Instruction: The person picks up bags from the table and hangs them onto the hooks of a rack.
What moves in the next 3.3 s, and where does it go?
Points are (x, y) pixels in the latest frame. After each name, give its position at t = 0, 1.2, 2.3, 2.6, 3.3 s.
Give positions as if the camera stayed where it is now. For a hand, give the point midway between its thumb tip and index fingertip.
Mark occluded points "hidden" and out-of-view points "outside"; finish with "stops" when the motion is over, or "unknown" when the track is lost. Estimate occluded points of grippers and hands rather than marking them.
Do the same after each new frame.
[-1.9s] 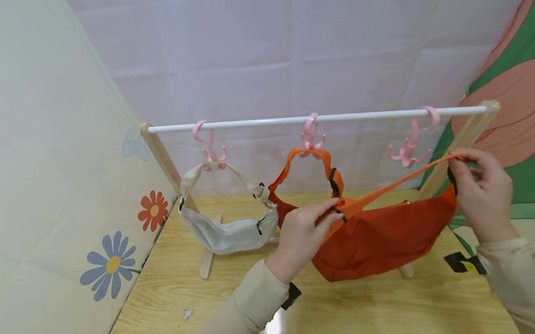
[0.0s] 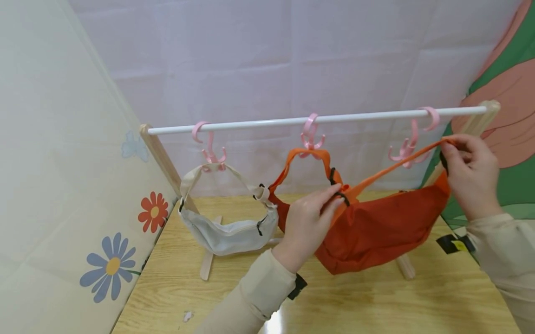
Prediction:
orange waist bag: (380, 229) (376, 234) (376, 236) stops
pink multi-prong hook: (411, 144) (411, 144) (408, 139) (403, 138) (401, 138)
left hand: (347, 194) (342, 191) (345, 212) (346, 218) (341, 226)
right hand: (449, 138) (438, 142) (432, 167) (429, 176) (426, 195)

